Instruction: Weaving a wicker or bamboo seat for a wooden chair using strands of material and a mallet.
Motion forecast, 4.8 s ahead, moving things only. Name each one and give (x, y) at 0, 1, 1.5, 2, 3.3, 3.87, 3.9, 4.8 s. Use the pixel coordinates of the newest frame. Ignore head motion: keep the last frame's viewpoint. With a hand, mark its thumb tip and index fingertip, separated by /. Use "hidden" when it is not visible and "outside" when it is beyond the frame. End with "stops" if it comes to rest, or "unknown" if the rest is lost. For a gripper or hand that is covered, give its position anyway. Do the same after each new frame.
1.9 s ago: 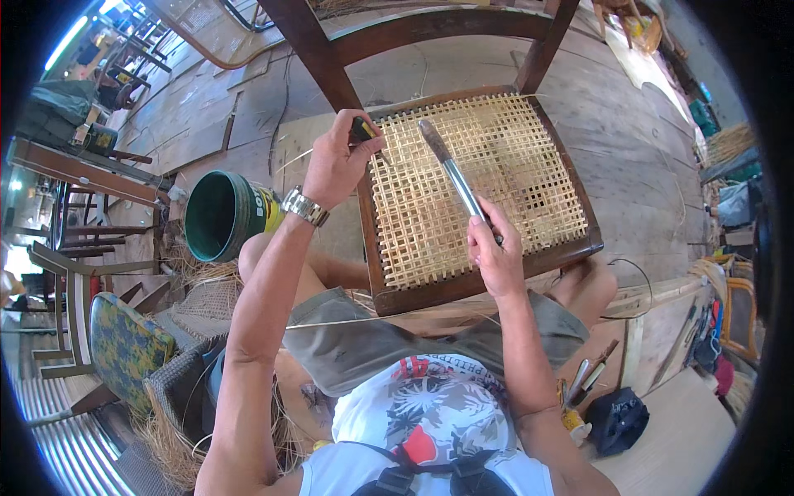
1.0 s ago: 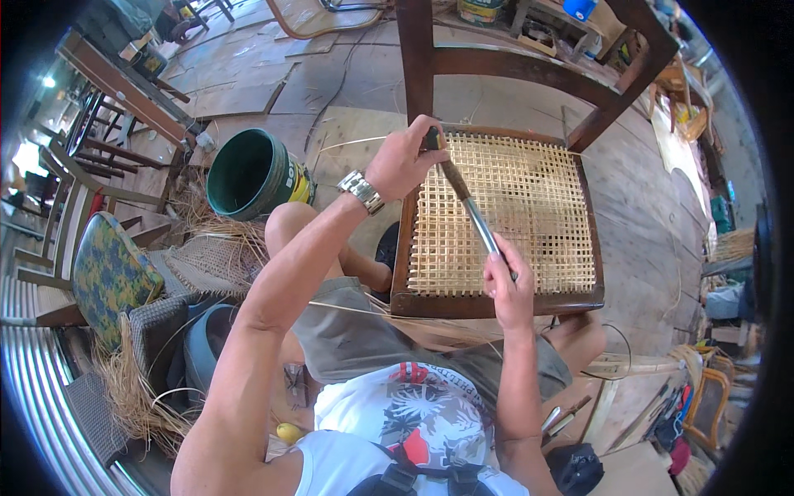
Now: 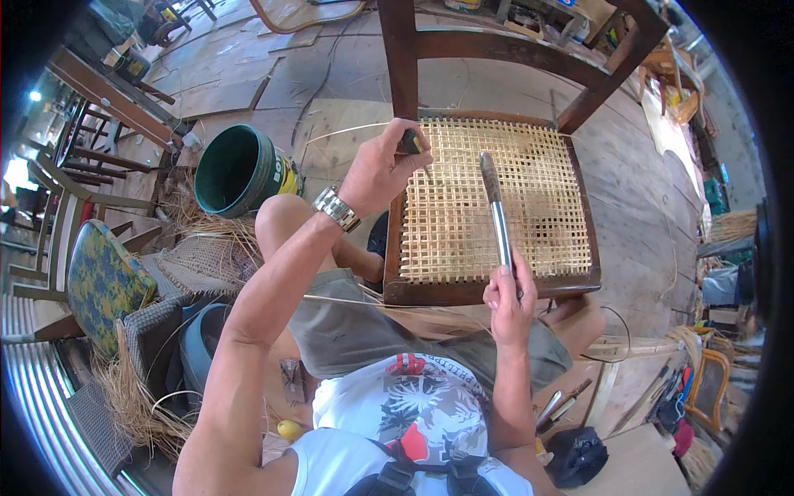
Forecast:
black and yellow screwdriver: (417, 146) (419, 177) (366, 191) (374, 223) (425, 181) (412, 175) (409, 177) (422, 160)
metal rod with wrapped end (mallet): (499, 217) (493, 232) (561, 269) (511, 292) (496, 234) (484, 246) (492, 248) (475, 233)
left hand: (429, 158)/(418, 138) (427, 189)/(422, 170) (361, 191)/(351, 165) (383, 226)/(374, 204) (436, 196)/(431, 178) (425, 187)/(419, 169) (421, 186)/(416, 167) (428, 171)/(427, 154)
right hand: (502, 268)/(502, 243) (499, 280)/(500, 256) (549, 319)/(557, 291) (509, 349)/(511, 324) (491, 281)/(497, 257) (489, 295)/(491, 270) (497, 300)/(499, 274) (477, 276)/(479, 253)

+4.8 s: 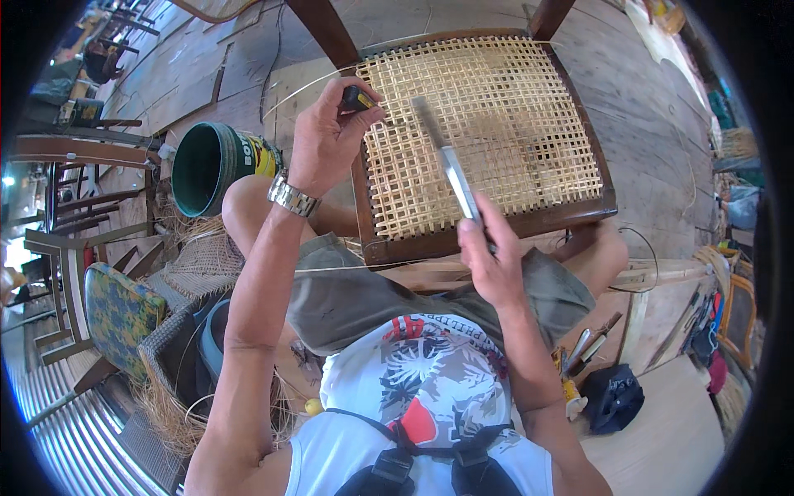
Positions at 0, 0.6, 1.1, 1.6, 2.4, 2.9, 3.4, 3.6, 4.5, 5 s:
black and yellow screwdriver: (367, 103) (340, 148) (338, 131) (353, 136) (377, 150) (369, 148) (376, 178) (381, 169) (381, 198) (390, 233)
metal rod with wrapped end (mallet): (453, 170) (480, 220) (418, 248) (395, 240) (489, 194) (444, 213) (493, 209) (487, 215) (472, 249) (500, 261)
left hand: (379, 112)/(371, 95) (353, 151)/(338, 129) (351, 136)/(337, 116) (363, 142)/(352, 120) (387, 157)/(381, 135) (383, 156)/(376, 133) (393, 189)/(380, 162) (393, 183)/(384, 160) (394, 210)/(385, 184) (398, 245)/(392, 219)
right hand: (465, 221)/(464, 193) (496, 280)/(496, 247) (444, 300)/(442, 263) (423, 276)/(414, 241) (502, 250)/(502, 220) (474, 260)/(473, 227) (511, 270)/(511, 237) (504, 273)/(503, 241) (497, 305)/(496, 272) (520, 318)/(517, 289)

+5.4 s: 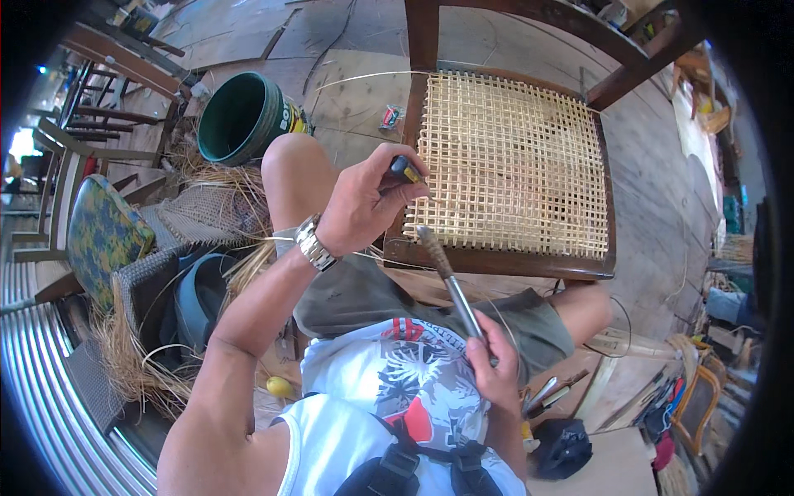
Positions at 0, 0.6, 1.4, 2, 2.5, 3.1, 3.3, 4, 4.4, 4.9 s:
black and yellow screwdriver: (412, 175) (430, 146) (400, 148) (413, 182) (402, 153) (398, 149) (413, 146) (417, 134) (417, 121) (411, 104)
metal rod with wrapped end (mallet): (455, 291) (495, 234) (413, 271) (402, 290) (403, 272) (399, 272) (440, 240) (437, 252) (423, 244) (441, 204)
left hand: (419, 189)/(414, 162) (432, 163)/(434, 140) (412, 163)/(407, 140) (414, 192)/(415, 173) (413, 167)/(408, 143) (412, 160)/(405, 138) (422, 165)/(419, 143) (424, 150)/(421, 130) (425, 138)/(421, 118) (425, 119)/(416, 99)
right hand: (469, 343)/(473, 314) (504, 291)/(508, 262) (436, 312)/(439, 279) (417, 325)/(417, 291) (423, 318)/(426, 280) (421, 312)/(424, 276) (444, 287)/(455, 255) (432, 283)/(436, 250) (440, 267)/(445, 236) (446, 253)/(455, 224)

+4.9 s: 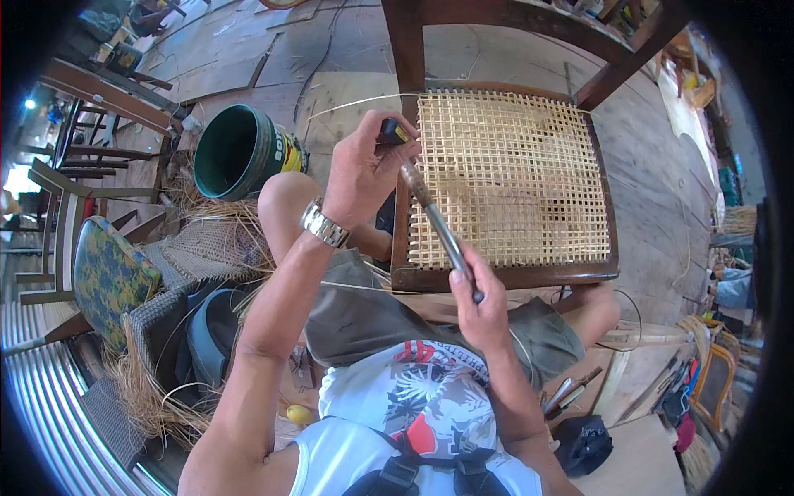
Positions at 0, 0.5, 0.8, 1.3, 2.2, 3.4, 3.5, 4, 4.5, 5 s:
black and yellow screwdriver: (401, 133) (397, 118) (408, 116) (402, 106) (404, 99) (394, 95) (394, 97) (393, 81) (389, 77) (429, 78)
metal rod with wrapped end (mallet): (440, 228) (409, 248) (407, 240) (405, 236) (408, 232) (433, 208) (436, 190) (417, 198) stops
left hand: (417, 146)/(405, 127) (411, 130)/(403, 116) (419, 131)/(411, 113) (416, 122)/(406, 105) (417, 111)/(405, 96) (406, 101)/(395, 85) (407, 102)/(396, 88) (408, 88)/(396, 75) (403, 82)/(389, 66) (438, 96)/(425, 75)
right hand: (449, 276)/(456, 247) (428, 282)/(430, 247) (420, 274)/(421, 240) (423, 270)/(426, 236) (422, 268)/(424, 232) (439, 232)/(442, 203) (446, 230)/(451, 199) (435, 238)/(435, 208) (428, 241)/(425, 212) (428, 234)/(425, 205)

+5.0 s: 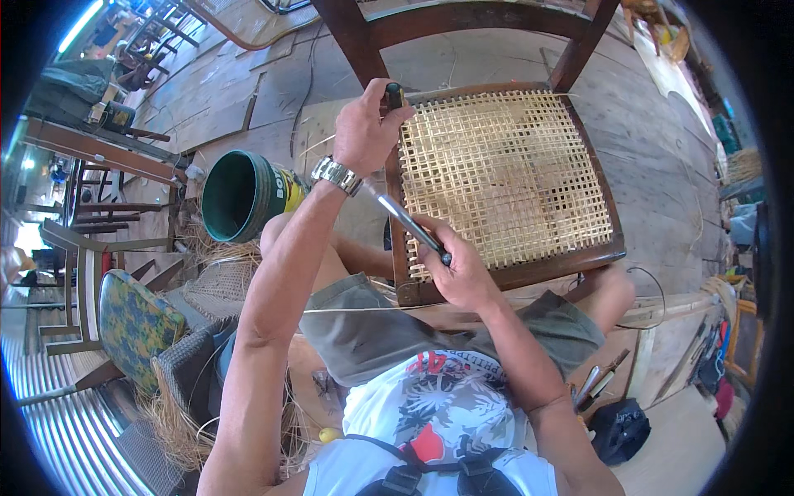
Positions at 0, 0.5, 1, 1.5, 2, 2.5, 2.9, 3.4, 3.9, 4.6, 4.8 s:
black and yellow screwdriver: (397, 98) (380, 101) (391, 92) (318, 141) (386, 96) (369, 113) (327, 227) (387, 192) (406, 234) (408, 261) (401, 244)
metal rod with wrapped end (mallet): (404, 219) (408, 215) (426, 180) (567, 202) (483, 188) (480, 178) (551, 290) (438, 327) (504, 310) (461, 328) (491, 301)
left hand: (409, 114)/(393, 95) (394, 109)/(382, 95) (404, 105)/(389, 88) (317, 120)/(314, 117) (401, 100)/(386, 89) (384, 120)/(371, 107) (309, 223)/(304, 206) (398, 196)/(383, 173) (417, 243)/(407, 217) (423, 265)/(413, 242) (412, 249)/(399, 224)
right hand: (423, 248)/(417, 221) (423, 244)/(417, 217) (439, 209)/(435, 188) (564, 275)/(567, 233) (491, 242)/(494, 207) (491, 225)/(491, 194) (559, 342)/(559, 314) (470, 365)/(464, 335) (515, 361)/(515, 336) (486, 368)/(483, 338) (506, 355)/(506, 325)

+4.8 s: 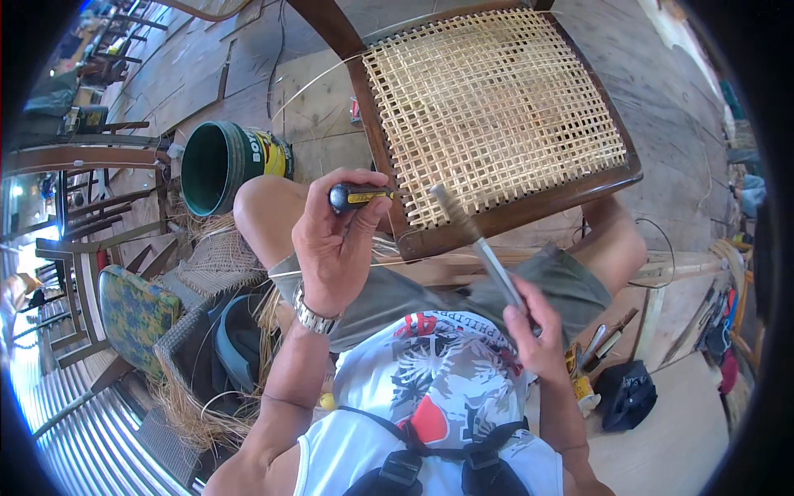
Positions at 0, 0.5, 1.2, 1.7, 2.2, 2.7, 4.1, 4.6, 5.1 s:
black and yellow screwdriver: (367, 196) (356, 174) (385, 148) (349, 168) (364, 175) (353, 161) (374, 207) (364, 177) (386, 188)
metal rod with wrapped end (mallet): (485, 254) (432, 267) (455, 201) (494, 201) (439, 270) (426, 269) (430, 299) (516, 238) (457, 286)
left hand: (381, 201)/(363, 174) (374, 179)/(353, 151) (393, 156)/(380, 133) (366, 174)/(349, 146) (376, 181)/(361, 155) (368, 167)/(350, 143) (391, 215)/(377, 187) (382, 184)/(365, 152) (400, 198)/(388, 170)
right hand: (503, 317)/(503, 281) (467, 314)/(460, 281) (484, 252)/(484, 220) (512, 265)/(512, 231) (477, 317)/(469, 285) (464, 311)/(456, 282) (470, 335)/(461, 304) (531, 295)/(527, 265) (498, 328)/(488, 299)

